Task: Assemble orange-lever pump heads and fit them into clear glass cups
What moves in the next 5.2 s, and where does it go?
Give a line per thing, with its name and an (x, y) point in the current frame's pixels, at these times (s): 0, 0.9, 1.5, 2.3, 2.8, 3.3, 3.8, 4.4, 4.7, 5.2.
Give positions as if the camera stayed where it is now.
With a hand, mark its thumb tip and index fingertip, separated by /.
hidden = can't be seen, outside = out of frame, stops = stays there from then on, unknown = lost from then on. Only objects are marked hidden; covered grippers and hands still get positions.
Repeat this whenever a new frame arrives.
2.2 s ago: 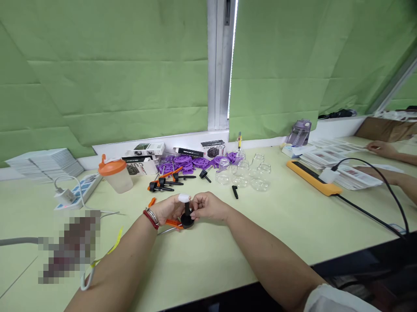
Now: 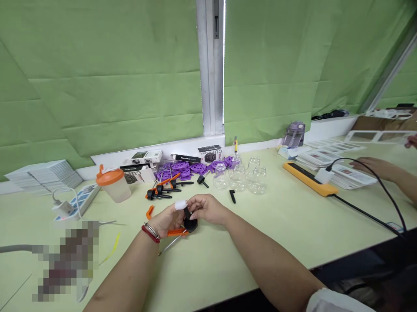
orange-lever pump head assembly: (189, 222) (178, 204) (180, 205) (179, 180) stops
black round pump cap with stem: (201, 180) (201, 180) (201, 180) (201, 180) (201, 180) hidden hidden (195, 179) (187, 176) (145, 202)
right hand: (189, 220)/(187, 208) (191, 209)/(191, 214) (192, 209)/(191, 211) (193, 182)/(190, 182) (194, 183)/(191, 184) (196, 181)/(193, 175) unknown

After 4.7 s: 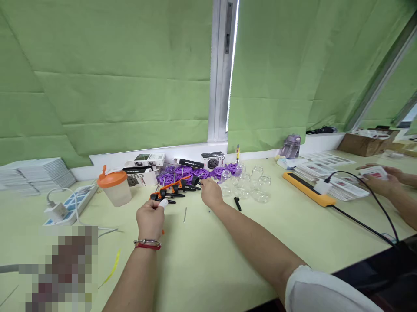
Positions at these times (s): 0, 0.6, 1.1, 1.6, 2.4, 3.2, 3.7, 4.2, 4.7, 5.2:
black round pump cap with stem: (196, 181) (155, 207) (146, 208) (178, 212) (191, 212) (196, 220) (171, 206) (172, 206) (199, 218) (205, 221)
orange lever with metal spout: (163, 231) (163, 231) (163, 218) (213, 188) (212, 200) (209, 214) (183, 198) (183, 198) (215, 211) (218, 212)
short metal rod: (185, 214) (185, 214) (185, 214) (185, 214) (185, 214) (185, 214) (185, 214) (193, 206) (203, 196) (202, 206)
left hand: (163, 208)/(162, 207) (152, 194)/(150, 199) (146, 193)/(142, 198) (181, 200)/(179, 199) (190, 208)/(191, 200) (194, 208)/(199, 201) (168, 196)/(169, 192) (167, 196)/(169, 193) (191, 204)/(200, 204) (200, 208)/(207, 205)
right hand: (203, 186)/(200, 186) (160, 216)/(160, 212) (172, 224)/(168, 216) (215, 196)/(215, 192) (217, 208)/(209, 202) (213, 220)/(203, 214) (199, 221)/(189, 220) (184, 234)/(185, 236) (210, 191)/(207, 191) (207, 199)/(204, 198)

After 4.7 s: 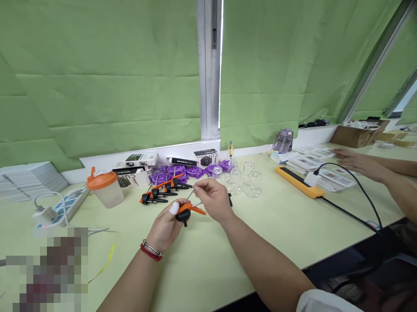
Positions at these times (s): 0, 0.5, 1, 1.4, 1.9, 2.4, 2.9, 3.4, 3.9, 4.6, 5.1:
black round pump cap with stem: (183, 216) (189, 219) (190, 221) (186, 216) (178, 207) (182, 211) (183, 212) (173, 211) stops
orange lever with metal spout: (194, 208) (196, 211) (190, 213) (186, 206) (181, 197) (188, 200) (186, 200) (174, 197) stops
black L-shaped pump handle: (230, 199) (230, 199) (230, 199) (230, 199) (230, 199) (230, 199) (230, 199) (229, 197) (223, 196) (196, 209) (194, 211)
short metal rod: (190, 194) (190, 203) (186, 216) (183, 227) (179, 220) (179, 219) (179, 217) (179, 215) stops
left hand: (178, 202)/(187, 202) (186, 205)/(194, 203) (188, 207)/(194, 209) (183, 203)/(190, 202) (174, 201)/(178, 196) (180, 203)/(181, 197) (188, 206)/(184, 211) (174, 200)/(174, 205) stops
right hand: (195, 189)/(193, 188) (193, 196)/(190, 196) (190, 207)/(184, 209) (184, 225)/(178, 213) (178, 218)/(181, 221) (182, 222)/(184, 228) (184, 223)/(187, 226) (228, 201)/(233, 197) (226, 202)/(227, 201) (202, 212)/(200, 212) (200, 213)/(199, 215)

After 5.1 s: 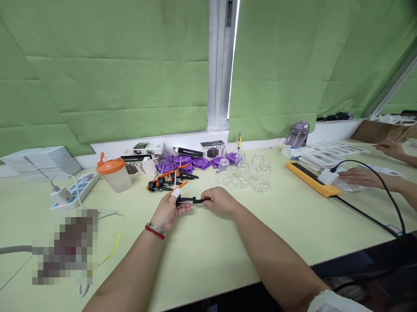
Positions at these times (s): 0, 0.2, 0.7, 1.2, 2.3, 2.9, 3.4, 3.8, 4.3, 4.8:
black round pump cap with stem: (179, 200) (179, 200) (180, 200) (180, 200) (182, 200) (175, 193) (178, 185) (180, 186) (184, 188) (186, 189)
black L-shaped pump handle: (199, 200) (198, 200) (198, 201) (197, 200) (198, 198) (192, 198) (188, 201) (198, 210) stops
left hand: (180, 189)/(180, 194) (179, 189)/(179, 193) (182, 190)/(181, 193) (181, 190)/(181, 193) (184, 189)/(184, 193) (171, 186)/(172, 182) (176, 189)/(176, 181) (194, 203)/(181, 176) (199, 216)/(184, 176) (201, 217)/(186, 179)
right hand: (204, 203)/(203, 204) (205, 202)/(202, 204) (202, 199)/(199, 204) (200, 197)/(198, 202) (195, 200)/(195, 199) (188, 202)/(189, 201) (185, 204)/(187, 204) (191, 202)/(187, 209) (189, 199)/(187, 207) (188, 199)/(188, 208)

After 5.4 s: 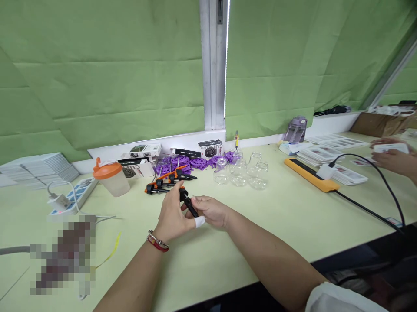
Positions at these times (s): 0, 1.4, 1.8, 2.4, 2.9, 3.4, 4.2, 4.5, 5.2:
black round pump cap with stem: (184, 194) (188, 219) stops
orange lever with metal spout: (182, 189) (175, 231) stops
left hand: (198, 216)/(186, 181) (186, 201)/(195, 203) (188, 201)/(193, 209) (193, 206)/(196, 208) (193, 206)/(197, 208) (192, 205)/(196, 209) stops
right hand: (189, 196)/(183, 210) (196, 198)/(196, 197) (190, 210)/(189, 207) (191, 216)/(189, 211) (191, 216)/(190, 211) (192, 216)/(190, 210) (192, 218)/(195, 209) stops

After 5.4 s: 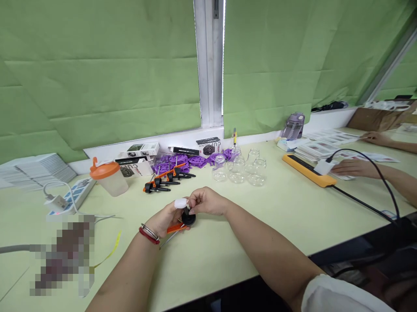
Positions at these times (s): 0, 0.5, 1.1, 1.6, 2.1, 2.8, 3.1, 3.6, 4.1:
black round pump cap with stem: (188, 218) (188, 218) (188, 218) (183, 208) (184, 187) (179, 196) (180, 191) (189, 165) (187, 174)
orange lever with metal spout: (175, 228) (174, 228) (174, 229) (179, 220) (180, 203) (180, 186) (182, 181) (192, 162) (190, 168)
black L-shaped pump handle: (186, 210) (185, 210) (185, 210) (182, 199) (196, 200) (193, 196) (194, 192) (198, 170) (196, 176)
left hand: (188, 202)/(193, 207) (187, 201)/(192, 207) (187, 201)/(193, 207) (184, 197)/(194, 199) unknown
right hand: (189, 216)/(192, 207) (189, 216)/(191, 207) (188, 215)/(191, 206) (182, 212)/(188, 206) (190, 191)/(187, 204) (197, 198)/(196, 201) (198, 192)/(196, 194) (202, 172)/(200, 173) (202, 177)/(199, 178)

